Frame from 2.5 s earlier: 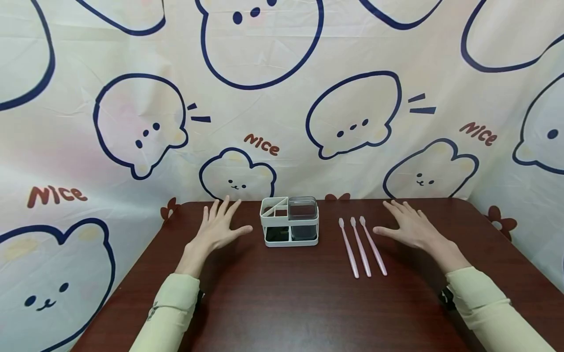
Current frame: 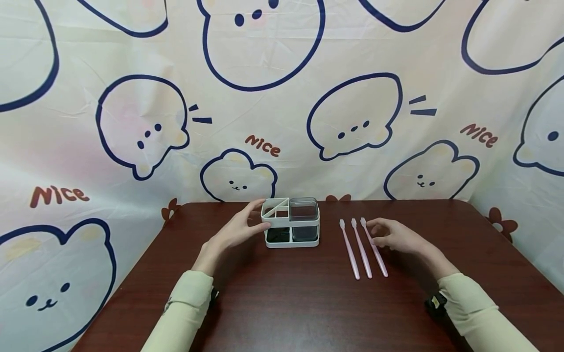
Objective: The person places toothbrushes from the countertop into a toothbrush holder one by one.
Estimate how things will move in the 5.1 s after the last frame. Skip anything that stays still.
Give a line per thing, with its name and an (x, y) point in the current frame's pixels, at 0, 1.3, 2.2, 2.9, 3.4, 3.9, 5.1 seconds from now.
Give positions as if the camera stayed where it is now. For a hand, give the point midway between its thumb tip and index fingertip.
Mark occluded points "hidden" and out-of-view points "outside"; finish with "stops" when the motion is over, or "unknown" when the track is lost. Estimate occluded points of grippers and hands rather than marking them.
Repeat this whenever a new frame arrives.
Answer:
pink toothbrush: (375, 247) (373, 248) (374, 248) (376, 236) (372, 226) (367, 214) (339, 192)
right hand: (363, 232) (360, 240) (361, 242) (365, 229) (363, 217) (359, 206) (332, 187)

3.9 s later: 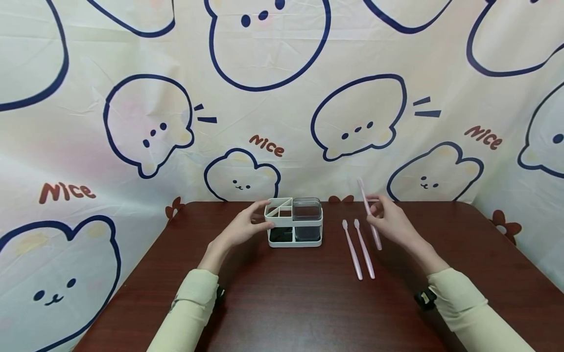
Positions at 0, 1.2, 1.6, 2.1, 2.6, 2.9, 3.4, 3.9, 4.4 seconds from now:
pink toothbrush: (370, 214) (343, 193) (332, 187) (319, 182) (311, 181) (307, 179) (300, 180) (295, 183) (293, 193)
right hand: (363, 206) (336, 187) (325, 184) (314, 181) (305, 179) (301, 178) (293, 179) (288, 182) (286, 190)

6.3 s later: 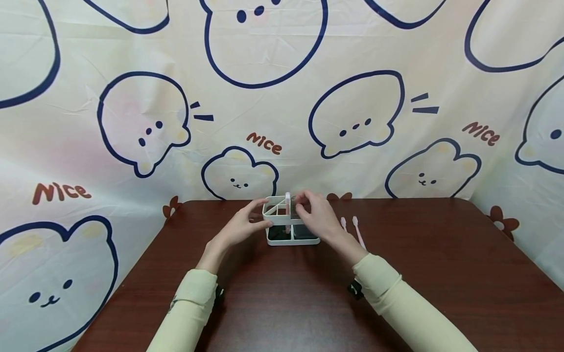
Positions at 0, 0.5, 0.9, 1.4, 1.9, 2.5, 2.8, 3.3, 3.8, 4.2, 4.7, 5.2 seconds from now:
right hand: (290, 203) (300, 204) (309, 205) (318, 208) (326, 212) (337, 218) (341, 222) (348, 227) (352, 232) (352, 236) (352, 238) (349, 240)

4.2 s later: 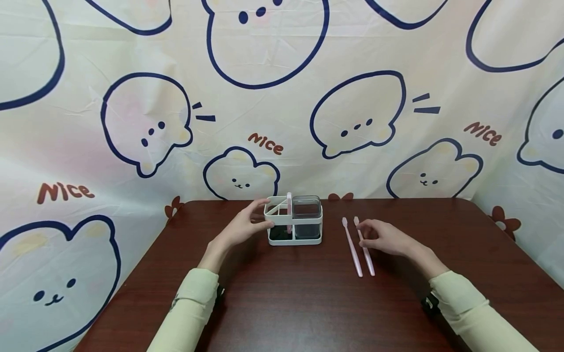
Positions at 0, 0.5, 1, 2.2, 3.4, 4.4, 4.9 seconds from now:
pink toothbrush: (365, 246) (364, 246) (360, 245) (361, 238) (357, 225) (343, 208) (337, 202)
right hand: (353, 236) (353, 238) (351, 240) (354, 236) (351, 221) (339, 205) (334, 199)

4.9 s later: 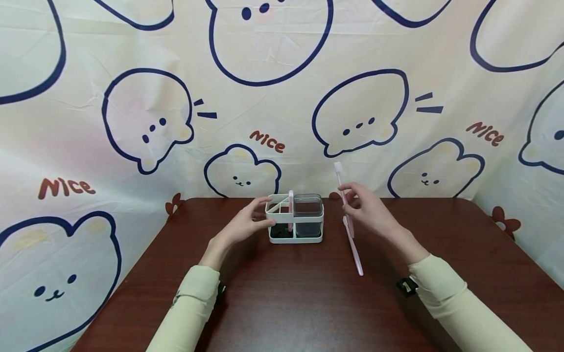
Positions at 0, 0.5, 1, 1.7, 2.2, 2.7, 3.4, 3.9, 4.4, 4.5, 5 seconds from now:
pink toothbrush: (345, 200) (339, 195) (334, 187) (320, 181) (313, 177) (307, 174) (301, 170) (293, 179) (290, 189) (290, 191) (290, 202)
right hand: (336, 198) (329, 193) (324, 186) (311, 179) (303, 176) (298, 173) (291, 170) (287, 174) (285, 182) (285, 184) (285, 191)

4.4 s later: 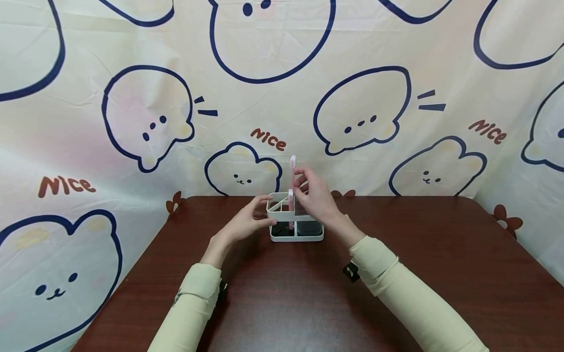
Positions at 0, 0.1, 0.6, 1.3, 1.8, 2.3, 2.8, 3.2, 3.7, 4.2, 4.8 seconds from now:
pink toothbrush: (292, 188) (292, 190) (291, 201) (288, 205) (290, 203) stops
right hand: (286, 181) (286, 182) (286, 189) (282, 199) (284, 186) (280, 184) (279, 184) (291, 188) (305, 192) (318, 195) (330, 204)

